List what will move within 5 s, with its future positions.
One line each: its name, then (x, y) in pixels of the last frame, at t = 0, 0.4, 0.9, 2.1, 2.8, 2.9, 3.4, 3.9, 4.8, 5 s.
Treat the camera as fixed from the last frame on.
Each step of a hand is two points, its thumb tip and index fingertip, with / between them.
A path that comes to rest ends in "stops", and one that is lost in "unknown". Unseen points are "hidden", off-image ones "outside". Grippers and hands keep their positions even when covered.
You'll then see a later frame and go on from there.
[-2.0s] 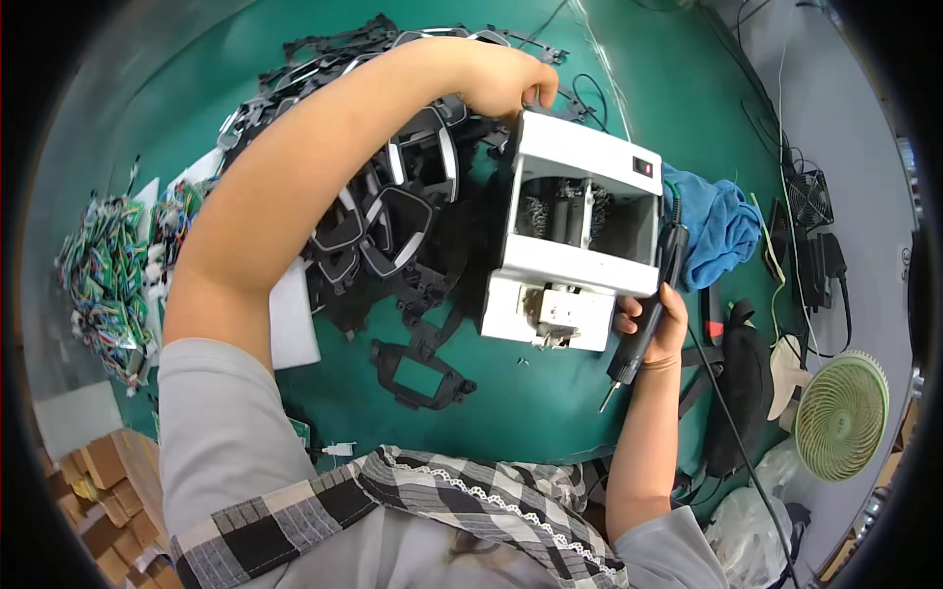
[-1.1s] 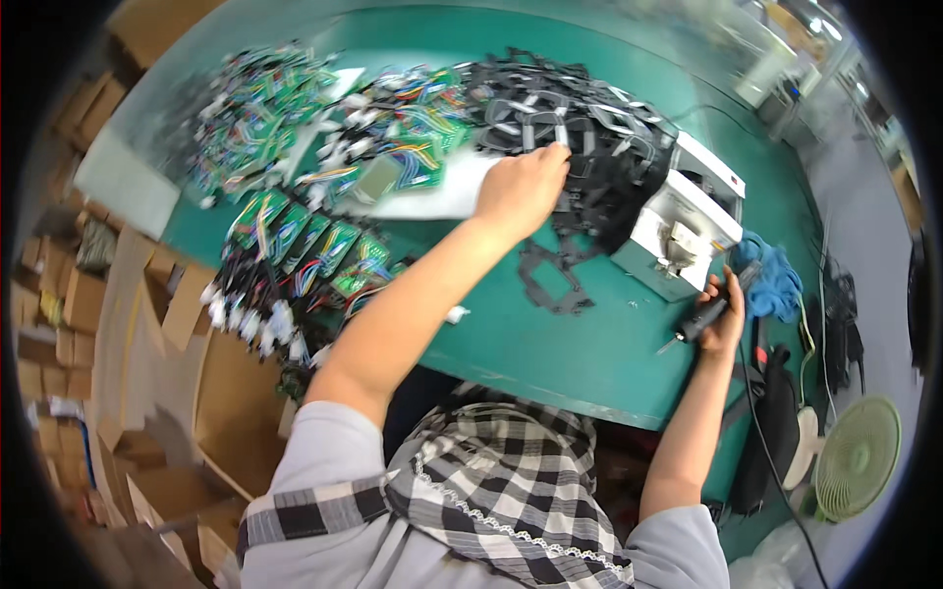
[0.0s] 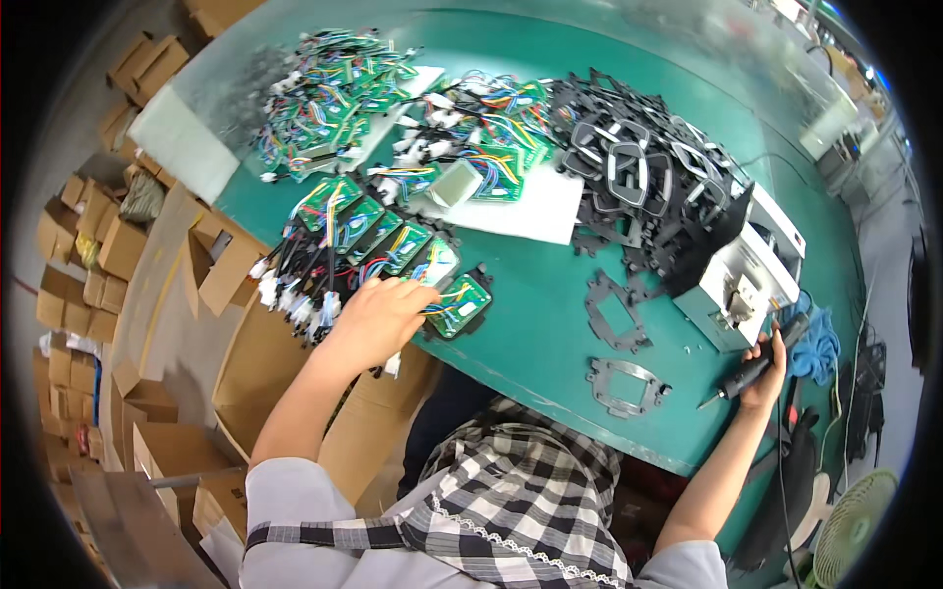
black electric screwdriver: (759, 364) (762, 361) (766, 367) (783, 370) (763, 376) (762, 374) (758, 370) (759, 368) (764, 403) (719, 378)
black plastic frame: (616, 312) (616, 312) (616, 312) (599, 284) (605, 306) (623, 276) hidden hidden hidden hidden
black plastic frame: (626, 387) (626, 387) (621, 391) (603, 405) (603, 405) (603, 405) (631, 403) (636, 373) stops
green display circuit board with wires: (455, 183) (455, 183) (455, 183) (455, 183) (455, 183) (455, 183) (455, 183) (458, 178) (634, 310) (657, 357)
left hand: (419, 316)/(433, 301) (481, 359)/(477, 350) (604, 420)/(611, 385) (624, 335)/(623, 320) (606, 346)/(602, 315) (626, 322)/(622, 287) (603, 431)/(637, 393) (498, 201)/(486, 185) (620, 319)/(640, 317) (654, 382)/(662, 379)
right hand: (778, 335)/(774, 321) (776, 338)/(772, 323) (791, 336)/(783, 321) (805, 350)/(795, 336) (784, 358)/(780, 338) (783, 355)/(779, 337) (777, 349)/(774, 335) (775, 346)/(773, 334) (750, 414)/(767, 365) (684, 392)/(705, 349)

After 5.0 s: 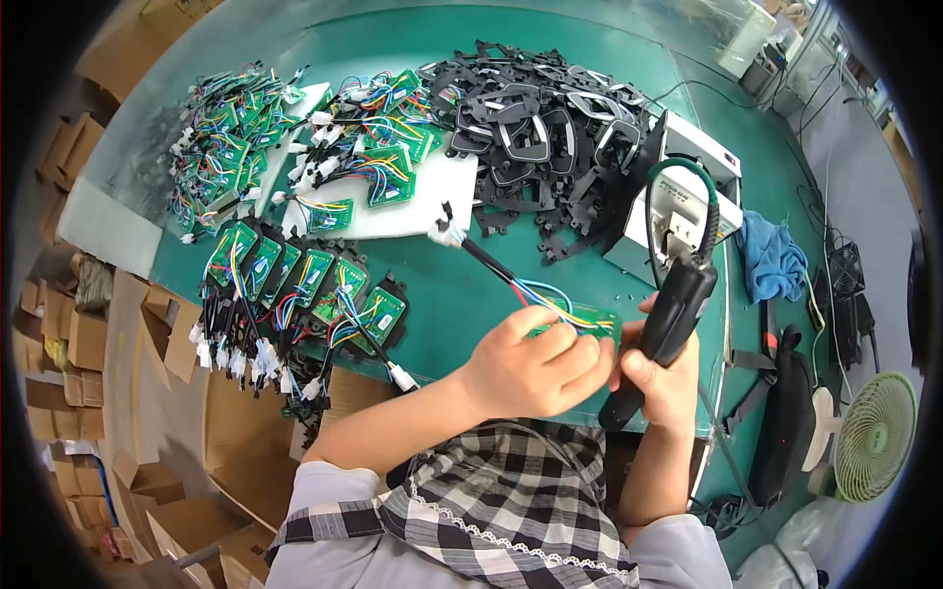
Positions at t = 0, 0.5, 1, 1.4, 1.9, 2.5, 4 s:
black electric screwdriver: (666, 331) (683, 334) (756, 348) (765, 339) (736, 370) (683, 393) (684, 381)
green display circuit board with wires: (586, 327) (650, 310) hidden hidden hidden (700, 348) (662, 358)
large open cardboard box of circuit boards: (287, 434) (287, 434) (267, 433) (267, 434) (274, 410) (285, 434) (285, 437)
left hand: (591, 354)/(598, 349) (541, 421)/(558, 413) (347, 453)/(330, 448) (364, 456)/(349, 456) (353, 457)/(340, 457) (336, 457)/(318, 456) (389, 456)/(373, 444)
right hand: (625, 358)/(645, 302) (679, 317)/(683, 283) (781, 310)/(767, 295) (787, 307)/(779, 288) (763, 336)/(754, 333) (716, 359)/(708, 355) (687, 368)/(696, 346)

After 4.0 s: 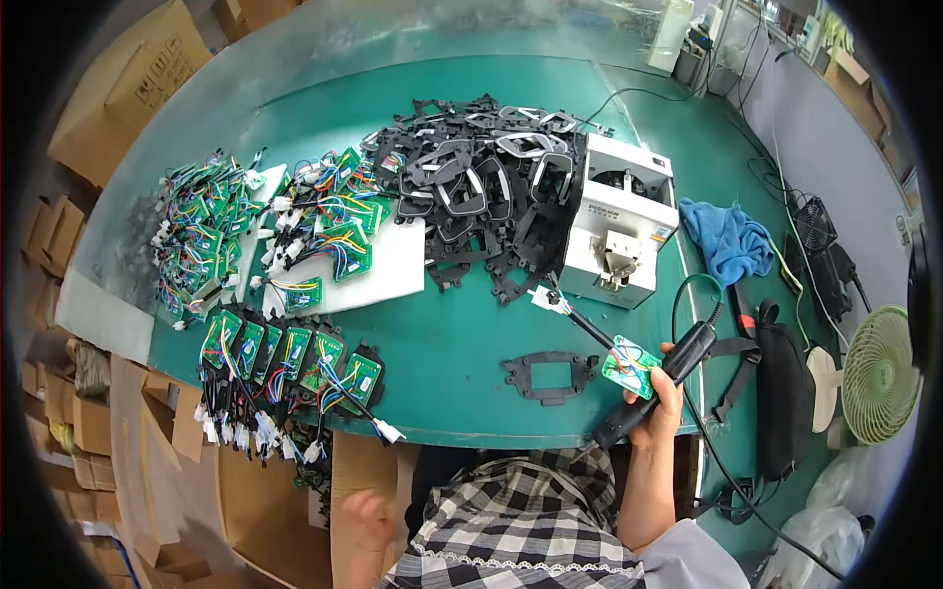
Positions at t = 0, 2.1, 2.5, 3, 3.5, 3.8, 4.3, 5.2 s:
black electric screwdriver: (659, 383) (682, 360) (682, 350) (681, 350) (683, 344) (721, 244) (689, 234) (660, 292)
green display circuit board with wires: (631, 367) (553, 379) (559, 375) (556, 371) (533, 363) (531, 357) (527, 351) (552, 377)
left hand: (397, 506)/(379, 498) (545, 406)/(537, 368) (551, 401)/(537, 366) (550, 398)/(535, 363) (532, 391)/(515, 354) (521, 385)/(505, 350) (518, 382)/(499, 347) (543, 406)/(535, 366)
right hand: (657, 370)/(664, 346) (693, 329)/(686, 313) (693, 318)/(685, 306) (691, 318)/(682, 305) (715, 329)/(699, 288) (731, 224)/(738, 189) (685, 208)/(688, 184) (644, 297)/(655, 250)

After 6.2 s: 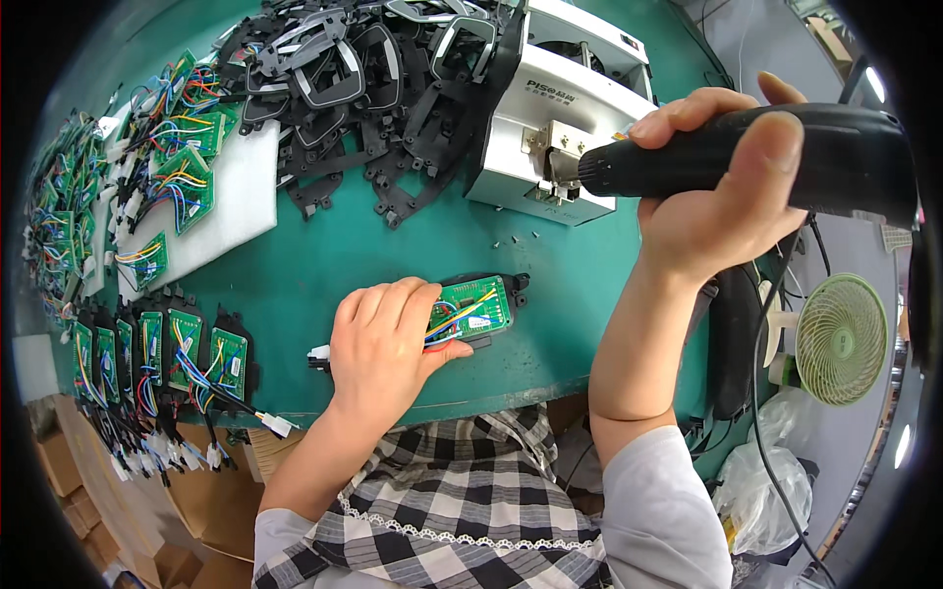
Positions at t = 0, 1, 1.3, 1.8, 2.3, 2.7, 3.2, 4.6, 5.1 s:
black electric screwdriver: (744, 159) (661, 272) (641, 310) (745, 179) (689, 188) (540, 189) (510, 194) (742, 156) (724, 175)
left hand: (460, 352)/(433, 292) (456, 348)/(432, 289) (453, 348)/(430, 290) (443, 349)/(428, 307) (444, 347)/(434, 306) (441, 348)/(435, 305) (445, 346)/(435, 310) (435, 315)/(427, 304) (436, 315)/(429, 304)
right hand: (793, 127)/(754, 71) (634, 297)/(639, 179) (594, 362)/(615, 220) (832, 175)/(776, 85) (758, 167)/(702, 80) (452, 237)/(497, 114) (394, 290)/(432, 134) (785, 115)/(741, 65) (766, 136)/(726, 73)

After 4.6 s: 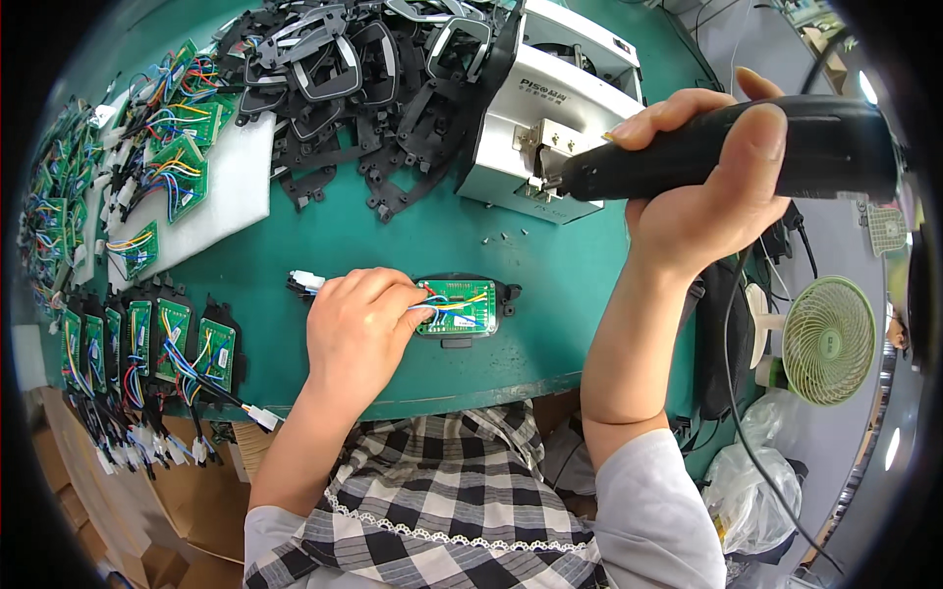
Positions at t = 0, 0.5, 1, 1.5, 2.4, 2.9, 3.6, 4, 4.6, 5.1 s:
black electric screwdriver: (729, 152) (711, 169) (539, 259) (509, 305) (612, 204) (613, 209) (624, 217) stops
black plastic frame: (461, 311) (465, 309) (464, 318) (462, 317) (455, 273) (166, 344) (179, 360) (187, 369) stops
green display circuit board with wires: (457, 306) (460, 307) (453, 295) (454, 291) (445, 282) (161, 350) (175, 363) (184, 371) stops
black plastic frame: hidden hidden hidden hidden hidden hidden (295, 44) (423, 265) (437, 318) (437, 318)
black plastic frame: hidden hidden hidden hidden hidden hidden hidden (176, 166) (174, 140) (317, 137)
left hand: (425, 310)/(417, 298) (426, 310)/(419, 298) (413, 310)/(413, 301) (419, 306)/(417, 299) (412, 337)/(379, 283) (161, 356)/(108, 342) (327, 81)/(318, 74) (417, 318)/(411, 290) (237, 194)/(213, 134) (300, 119)/(284, 48)
right hand: (769, 110)/(730, 67) (751, 129)/(715, 75) (489, 309)/(517, 158) (440, 395)/(486, 184) (707, 159)/(630, 111) (691, 169)/(630, 131) (697, 185)/(645, 139) (703, 182)/(652, 140) (698, 185)/(650, 144) (687, 180)/(641, 145)

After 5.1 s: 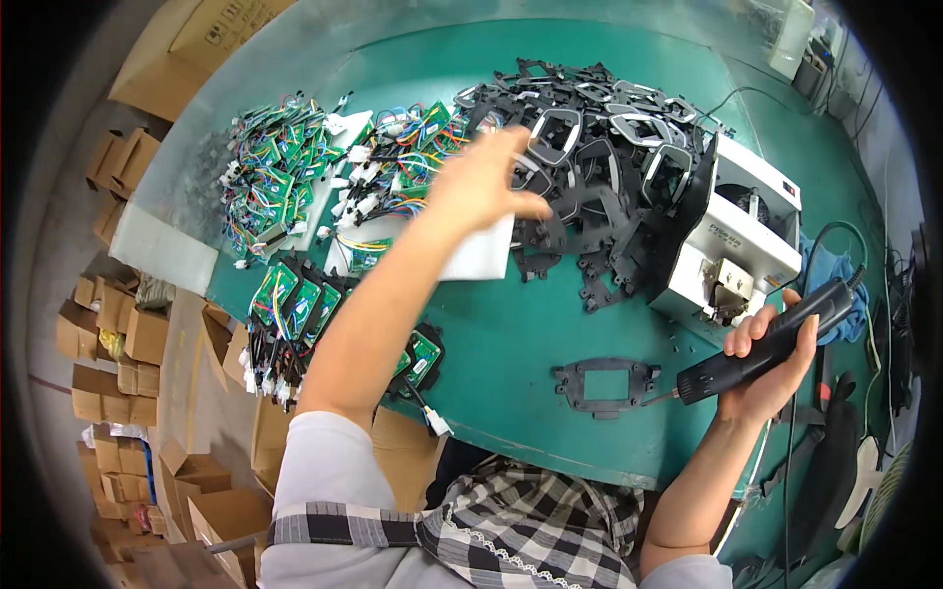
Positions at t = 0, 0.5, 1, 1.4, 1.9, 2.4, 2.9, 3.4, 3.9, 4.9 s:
black electric screwdriver: (766, 346) (765, 337) (764, 339) (763, 338) (781, 338) (847, 314) (826, 323) (770, 349) (757, 351) (757, 363)
black plastic frame: (548, 228) (598, 240) stops
green display circuit board with wires: hidden (437, 151) (545, 222) (598, 388) (593, 397) (597, 387) (598, 382) (608, 399) stops
left hand: (533, 206)/(522, 139) (438, 178)/(435, 142) (551, 269)/(519, 203) (597, 422)/(603, 367) (582, 419)/(599, 378) (579, 414)/(581, 364) (580, 404)/(581, 357) (589, 419)/(599, 382) stops
right hand: (816, 321)/(788, 285) (810, 317)/(783, 289) (811, 312)/(782, 287) (811, 309)/(781, 285) (822, 322)/(801, 282) (853, 284)/(850, 252) (819, 278)/(825, 244) (759, 352)/(770, 283) (736, 359)/(759, 284) (748, 370)/(772, 289)

